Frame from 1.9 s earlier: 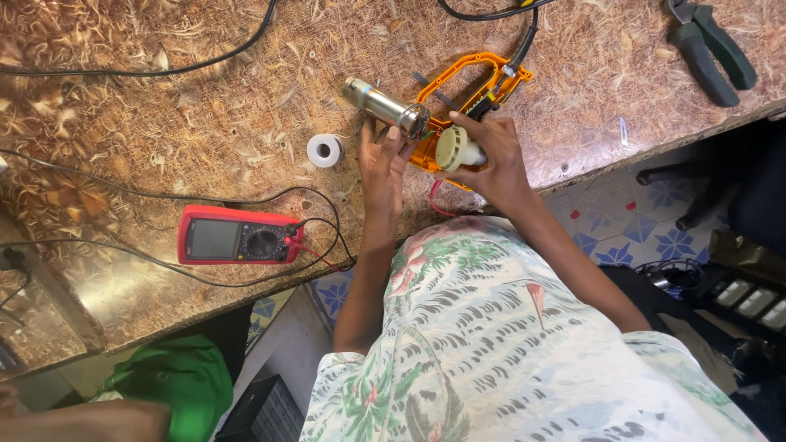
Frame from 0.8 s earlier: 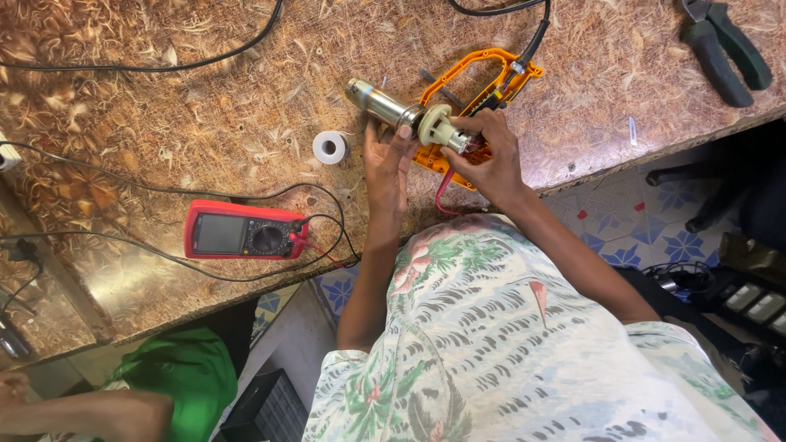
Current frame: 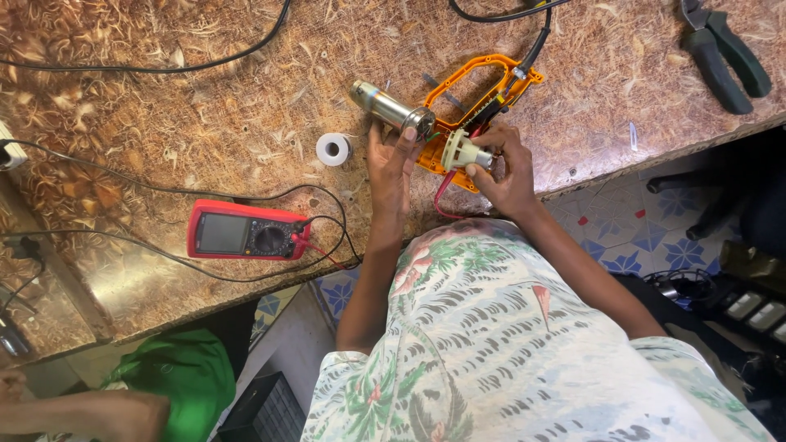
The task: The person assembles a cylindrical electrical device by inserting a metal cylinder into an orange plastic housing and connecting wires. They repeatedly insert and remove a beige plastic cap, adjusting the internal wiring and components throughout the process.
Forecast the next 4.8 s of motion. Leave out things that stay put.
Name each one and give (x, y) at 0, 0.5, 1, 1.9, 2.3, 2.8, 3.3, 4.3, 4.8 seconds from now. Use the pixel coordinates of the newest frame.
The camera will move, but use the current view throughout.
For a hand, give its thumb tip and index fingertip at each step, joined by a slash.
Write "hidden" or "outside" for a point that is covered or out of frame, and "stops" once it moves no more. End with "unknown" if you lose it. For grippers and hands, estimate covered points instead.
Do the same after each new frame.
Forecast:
metal cylinder heating element: (392, 109) (393, 109) (390, 110) (394, 104) (405, 124) stops
small motor with beige fan: (465, 152) (466, 153) (465, 152) (498, 137) (502, 129) (519, 118) (506, 137) (501, 142) (501, 141)
beige plastic cap: hidden hidden hidden outside outside (508, 65) (494, 136) (479, 139) (480, 141)
left hand: (410, 135)/(377, 116) (411, 136)/(378, 117) (408, 136)/(377, 116) (442, 142)/(401, 95) outside (480, 94)/(512, 41) (490, 160)/(505, 111) (473, 164)/(466, 124) (480, 169)/(465, 128)
right hand: (466, 166)/(473, 143) (467, 167)/(473, 145) (470, 168)/(473, 144) (517, 147)/(504, 123) (527, 133)/(512, 117) (537, 133)/(528, 114) (525, 143)/(508, 123) (495, 149)/(495, 125) (499, 148)/(493, 126)

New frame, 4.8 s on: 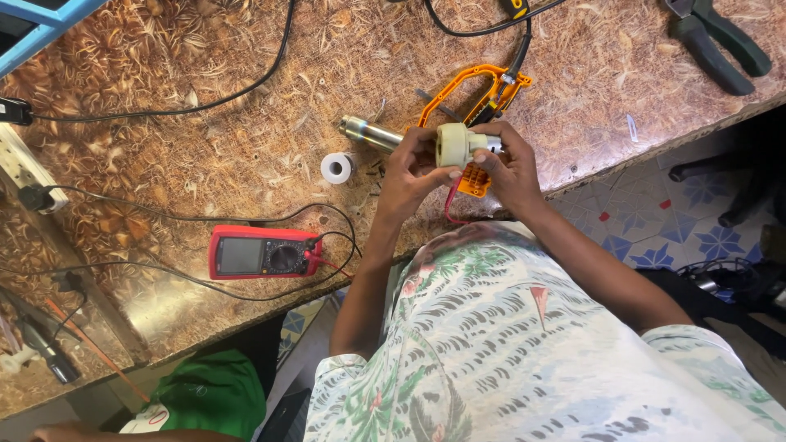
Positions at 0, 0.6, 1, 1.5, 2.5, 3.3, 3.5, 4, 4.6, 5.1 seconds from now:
metal cylinder heating element: (375, 135) (375, 135) (375, 135) (375, 135) (355, 132) (392, 151) (395, 151) (393, 152) (397, 155) (372, 176)
small motor with beige fan: (480, 144) (488, 155) (488, 152) (482, 150) (488, 143) (496, 137) (485, 140) (475, 142) (465, 145) (476, 138)
beige plastic cap: (452, 145) (489, 151) (488, 149) (483, 146) (490, 138) (465, 144) (452, 146) (441, 146) (429, 151) (427, 157)
left hand: (460, 172)/(443, 134) (500, 177)/(469, 136) (499, 177)/(472, 133) (491, 177)/(472, 123) (416, 172)/(418, 126) (406, 164)/(406, 137) (410, 167)/(410, 136) (407, 171)/(406, 139) (419, 169)/(420, 126) (442, 186)/(426, 140)
right hand: (478, 150)/(473, 130) (520, 135)/(489, 128) (522, 130)/(491, 127) (519, 127)/(488, 124) (533, 118)/(495, 117) (496, 133)/(481, 124) (478, 141)/(475, 126) (464, 146)/(467, 129) (455, 151)/(456, 131) (490, 134)/(485, 121)

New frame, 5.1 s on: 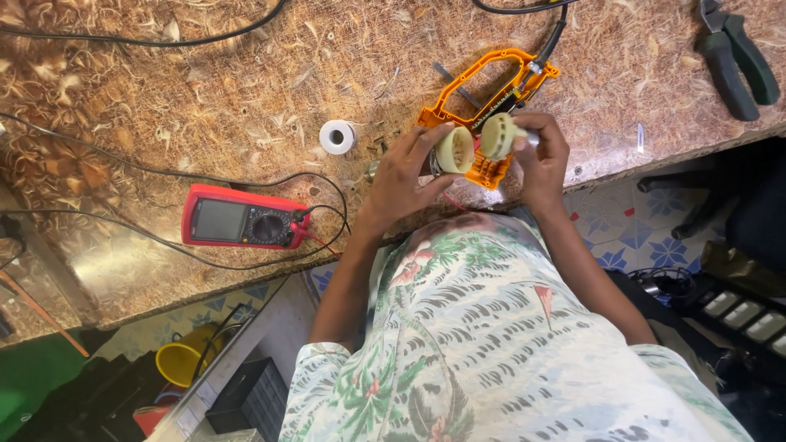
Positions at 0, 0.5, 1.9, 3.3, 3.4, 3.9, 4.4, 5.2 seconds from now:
metal cylinder heating element: (399, 165) (427, 162) (401, 143) (423, 147) (422, 147) (421, 149) (427, 149) (394, 116)
small motor with beige fan: (504, 135) (542, 117) (555, 110) stops
beige plastic cap: (456, 150) (455, 158) (516, 116) (490, 124) (490, 130) (483, 129) (465, 136) (451, 144)
left hand: (456, 180)/(449, 130) (455, 185)/(451, 134) (456, 172)/(457, 127) (461, 170)/(449, 128) (461, 168)/(451, 126) (467, 169)/(456, 124) (457, 167)/(454, 118) (457, 175)/(463, 118)
right hand: (521, 134)/(514, 118) (516, 148)/(520, 110) (536, 128)/(500, 98) (496, 131)/(489, 88) (501, 128)/(487, 93) (495, 122)/(472, 94) (439, 159)/(462, 98) (420, 176)/(452, 120)

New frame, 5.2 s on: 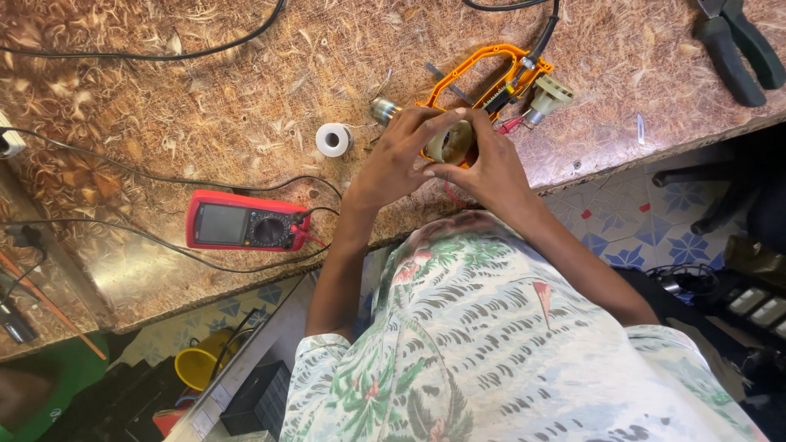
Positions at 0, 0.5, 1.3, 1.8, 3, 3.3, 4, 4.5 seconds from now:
metal cylinder heating element: (391, 114) (430, 125) (429, 125) (432, 117) (438, 120) (438, 119) (446, 135) (445, 133)
beige plastic cap: (450, 140) (435, 126) (426, 85) (433, 110) (441, 115) (440, 116) (448, 135) (447, 135)
left hand: (457, 171)/(460, 113) (440, 158)/(439, 94) (415, 106)/(438, 63) (440, 145)/(432, 80) (451, 149)/(437, 79) (453, 146)/(424, 75) (457, 167)/(437, 110) (462, 158)/(440, 103)
right hand: (419, 173)/(450, 116) (444, 165)/(470, 88) (456, 118)/(460, 113) (464, 117)/(468, 114) (439, 148)/(455, 93) (439, 150)/(456, 93) (449, 163)/(463, 99) (448, 164)/(460, 102)

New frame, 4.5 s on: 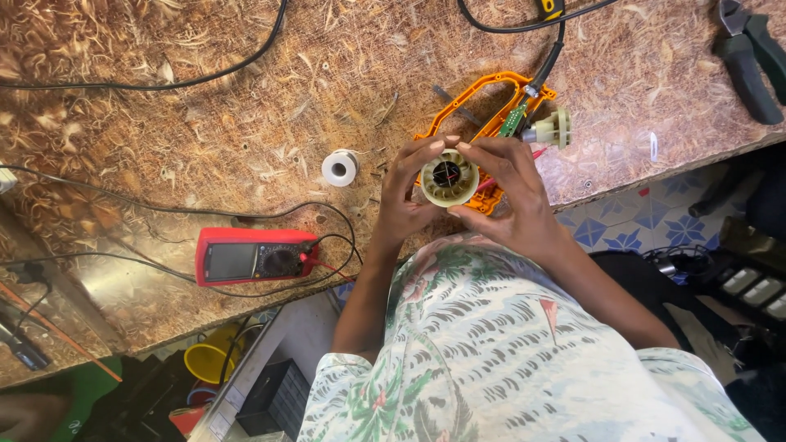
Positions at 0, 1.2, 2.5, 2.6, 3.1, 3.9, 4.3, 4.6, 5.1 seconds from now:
beige plastic cap: (450, 178) (457, 183) (474, 170) (469, 171) (449, 177) (450, 179) (453, 179) (539, 137) (477, 169)
left hand: (465, 197)/(442, 145) (459, 197)/(439, 143) (464, 196)/(427, 129) (461, 196)/(426, 129) (457, 195)/(424, 132) (462, 193)/(429, 129) stops
right hand: (451, 207)/(463, 149) (465, 211)/(469, 149) (474, 204)/(486, 138) (469, 205)/(481, 137) (453, 206)/(464, 145) (438, 206)/(461, 145) (436, 209)/(467, 148) (523, 167)/(577, 113) (448, 199)/(504, 140)

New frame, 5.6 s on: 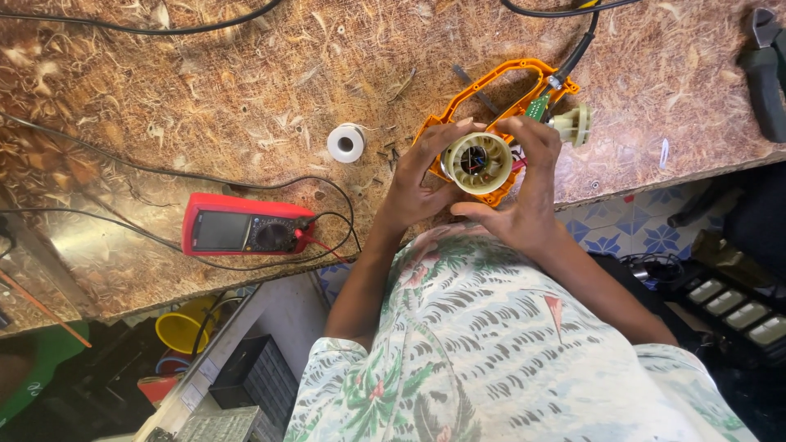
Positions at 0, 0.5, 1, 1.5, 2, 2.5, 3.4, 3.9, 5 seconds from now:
beige plastic cap: (479, 163) (479, 169) (479, 169) (477, 169) (473, 169) (482, 167) (568, 150) (567, 150) (488, 159)
right hand: (451, 211)/(512, 121) (466, 203)/(489, 134) (474, 204)/(487, 135) (475, 202)/(486, 131) (460, 200)/(489, 138) (478, 198)/(479, 138) (534, 168)/(596, 118) (534, 168)/(595, 117) (474, 186)/(474, 137)

